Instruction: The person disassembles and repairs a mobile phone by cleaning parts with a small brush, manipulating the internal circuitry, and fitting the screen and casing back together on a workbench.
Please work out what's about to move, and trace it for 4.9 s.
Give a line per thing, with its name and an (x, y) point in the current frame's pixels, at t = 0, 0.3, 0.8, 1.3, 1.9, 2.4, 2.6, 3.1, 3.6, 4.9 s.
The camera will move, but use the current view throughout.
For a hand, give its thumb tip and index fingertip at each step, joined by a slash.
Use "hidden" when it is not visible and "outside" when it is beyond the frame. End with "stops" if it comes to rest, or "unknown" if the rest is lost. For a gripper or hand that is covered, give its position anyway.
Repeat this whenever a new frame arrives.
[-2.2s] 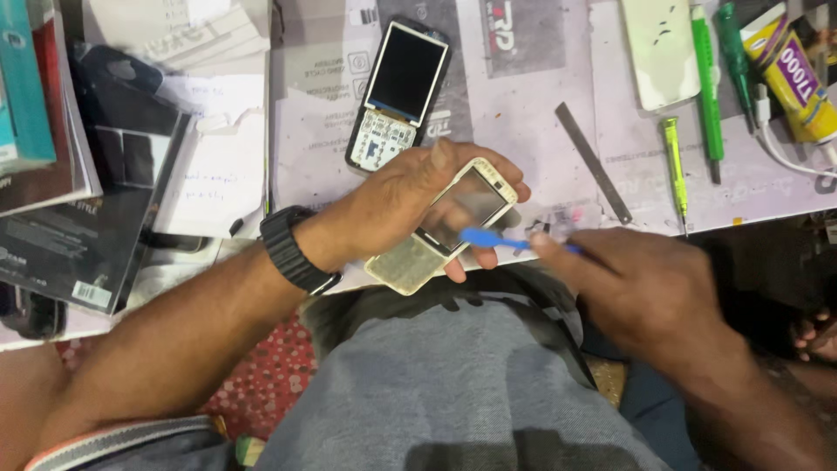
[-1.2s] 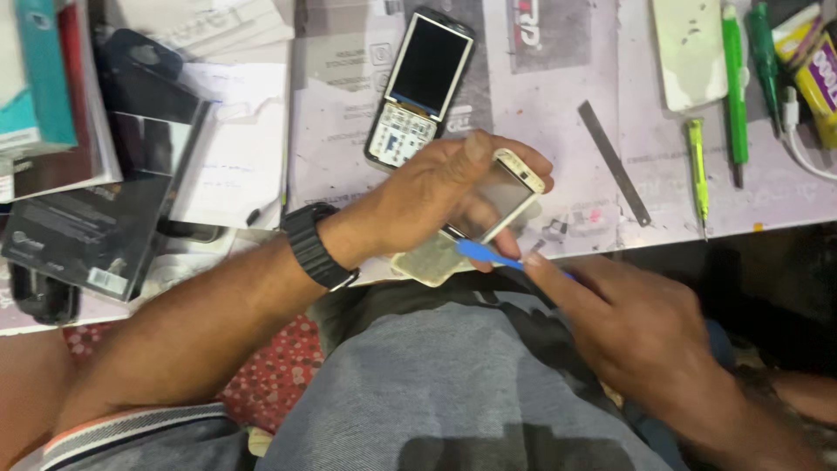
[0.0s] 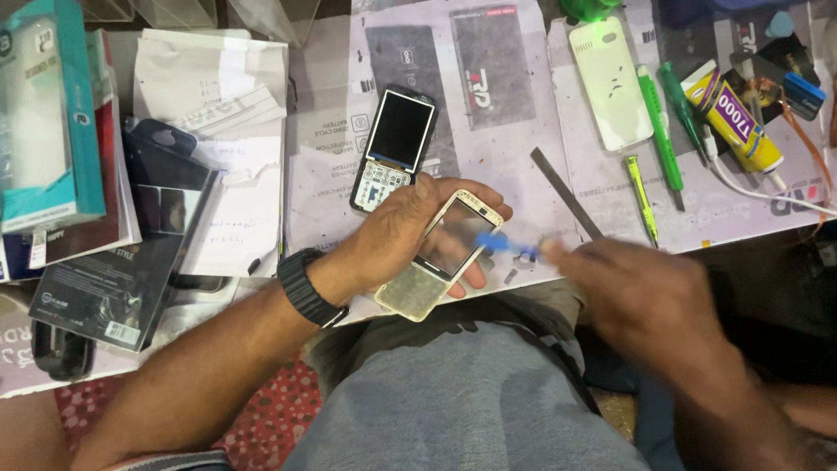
blue toothbrush: (534, 251) (499, 231) (469, 271) (508, 274) (663, 216) (739, 163) (738, 132) (734, 162) stops
white phone front casing: (441, 256) (444, 253) (440, 254) (439, 257) (457, 246) (456, 232) (462, 224) (455, 206) (477, 162) (532, 102)
black phone body with screen: (394, 152) (394, 152) (394, 152) (394, 152) (394, 152) (394, 152) (394, 152) (394, 152) (394, 152) (411, 118)
left hand: (420, 174)/(499, 210) (416, 166)/(500, 201) (412, 166)/(497, 195) (419, 167)/(497, 202) (433, 178)/(511, 188) (461, 194)/(496, 187) (463, 193)/(494, 194) (454, 176)/(471, 156) (467, 186)/(432, 127) (427, 129)/(377, 73)
right hand: (582, 275)/(542, 245) (550, 262)/(503, 234) (535, 274)/(497, 249) (583, 267)/(539, 248) (665, 231)/(679, 199) (734, 199)/(756, 163) (751, 163)/(764, 137) (476, 247)/(465, 182) (503, 201)/(489, 159) (571, 119)/(529, 64)

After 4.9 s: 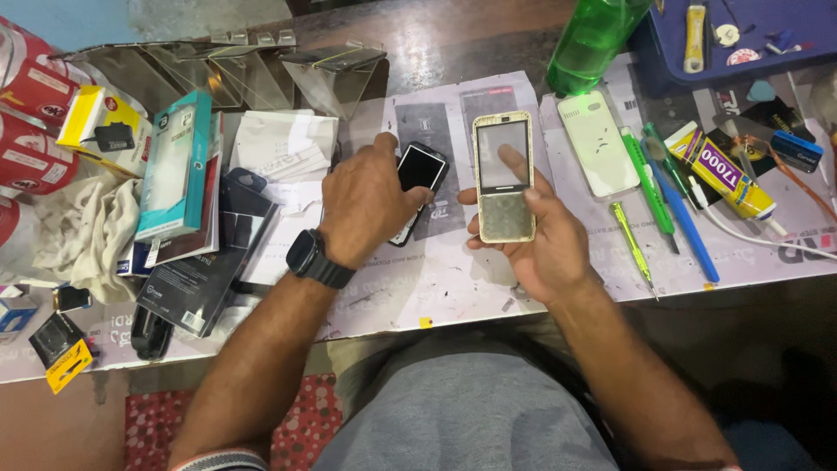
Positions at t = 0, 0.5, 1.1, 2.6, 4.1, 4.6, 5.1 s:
white phone front casing: (505, 178) (495, 181) (468, 186) (441, 188) (462, 198) (466, 210) (469, 209)
black phone body with screen: (415, 190) (404, 185) (409, 188) (418, 190) (456, 206) (466, 215) (468, 214)
left hand: (426, 198)/(391, 158) (425, 177)/(426, 164) (383, 140)/(432, 156) (397, 153)/(438, 158) (433, 207)/(427, 172) (439, 229)/(445, 200) (447, 222)/(446, 200)
right hand: (534, 189)/(502, 152) (532, 184)/(490, 156) (493, 191)/(465, 164) (444, 206)/(444, 164) (486, 224)/(489, 200) stops

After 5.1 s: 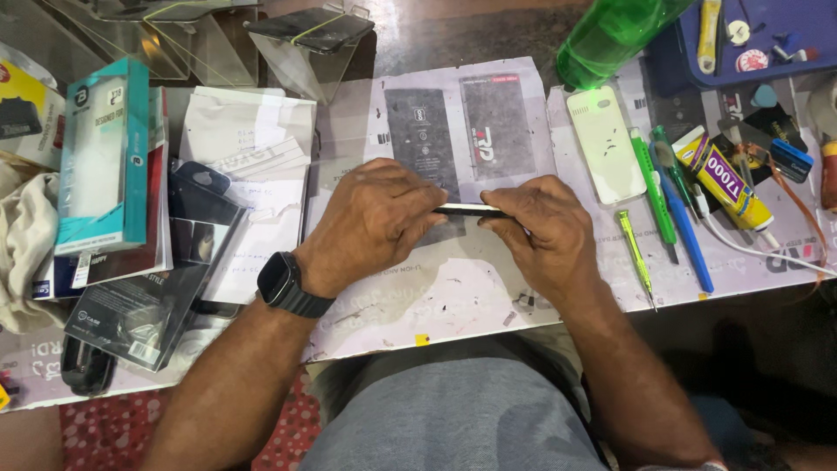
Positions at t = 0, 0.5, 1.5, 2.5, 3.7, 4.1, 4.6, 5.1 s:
white phone front casing: (467, 207) (469, 197) (479, 207) (485, 220) (485, 211) (498, 225) (454, 209) (466, 206)
black phone body with screen: (467, 213) (470, 205) (478, 214) (486, 213) (486, 203) (499, 217) (455, 198) (468, 194)
left hand: (443, 222)/(442, 197) (431, 218)/(439, 182) (440, 218)/(445, 194) (470, 234)/(471, 201) (455, 214)/(457, 192) (473, 231)/(471, 209) (456, 220)/(448, 182) (459, 219)/(446, 186)
right hand: (478, 225)/(486, 194) (496, 217)/(506, 190) (512, 227)/(528, 205) (484, 227)/(481, 199) (519, 219)/(523, 200) (513, 233)/(520, 206) (481, 195)/(482, 175) (493, 190)/(487, 175)

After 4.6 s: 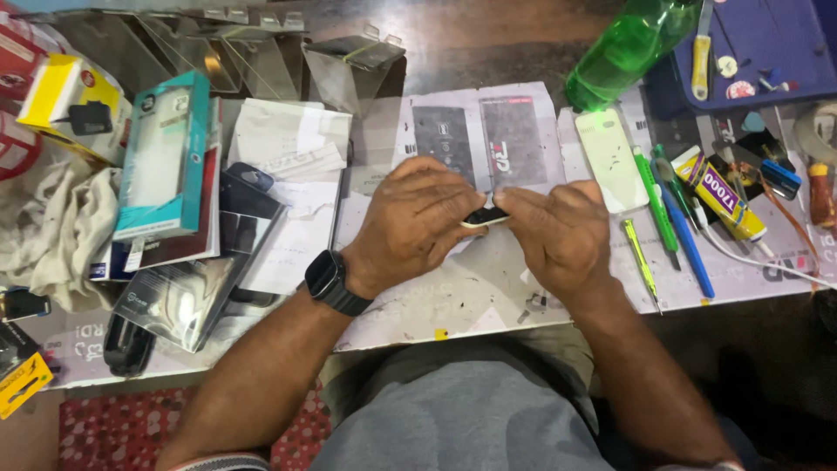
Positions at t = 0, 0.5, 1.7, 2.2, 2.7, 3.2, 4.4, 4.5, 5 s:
white phone front casing: (483, 222) (493, 220) (488, 198) (496, 201) (494, 203) (503, 209) (516, 211) stops
black phone body with screen: (484, 213) (496, 210) (488, 205) (497, 207) (494, 209) (503, 215) (513, 219) stops
left hand: (484, 232)/(480, 198) (490, 230)/(481, 201) (471, 208)/(485, 182) (488, 211)/(486, 193) (485, 209)/(486, 195) (479, 219)/(485, 200) (505, 226)/(509, 198) (510, 234)/(512, 194) (511, 223)/(511, 203)
right hand: (507, 212)/(509, 194) (515, 209)/(512, 195) (496, 220)/(498, 190) (489, 214)/(498, 194) (491, 212)/(503, 195) (511, 223)/(516, 195) (516, 228)/(529, 201) (516, 228)/(527, 205) (515, 221)/(527, 202)

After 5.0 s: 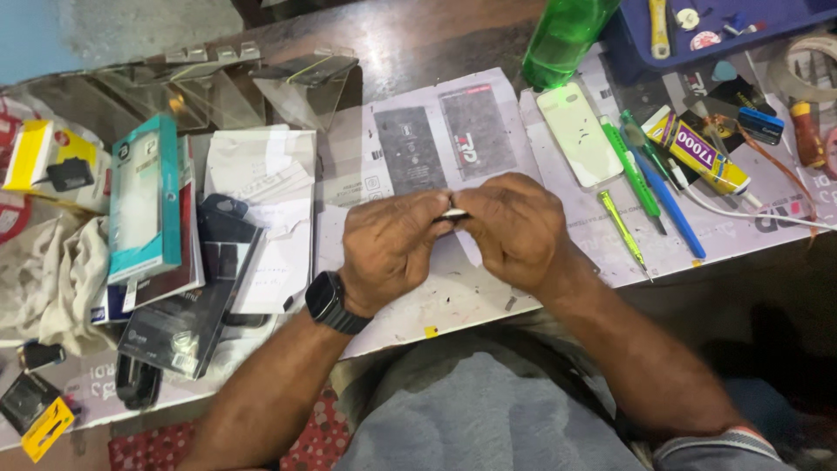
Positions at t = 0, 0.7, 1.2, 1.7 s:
white phone front casing: (452, 212) (449, 203) (455, 189) (437, 214)
black phone body with screen: (452, 217) (451, 209) (455, 200) (436, 197)
left hand: (451, 219)/(443, 199) (441, 216)/(431, 205) (440, 207)/(434, 189) (398, 164)/(430, 177)
right hand: (459, 216)/(463, 196) (460, 212)/(458, 191) (478, 201)/(479, 180) (474, 207)/(475, 186)

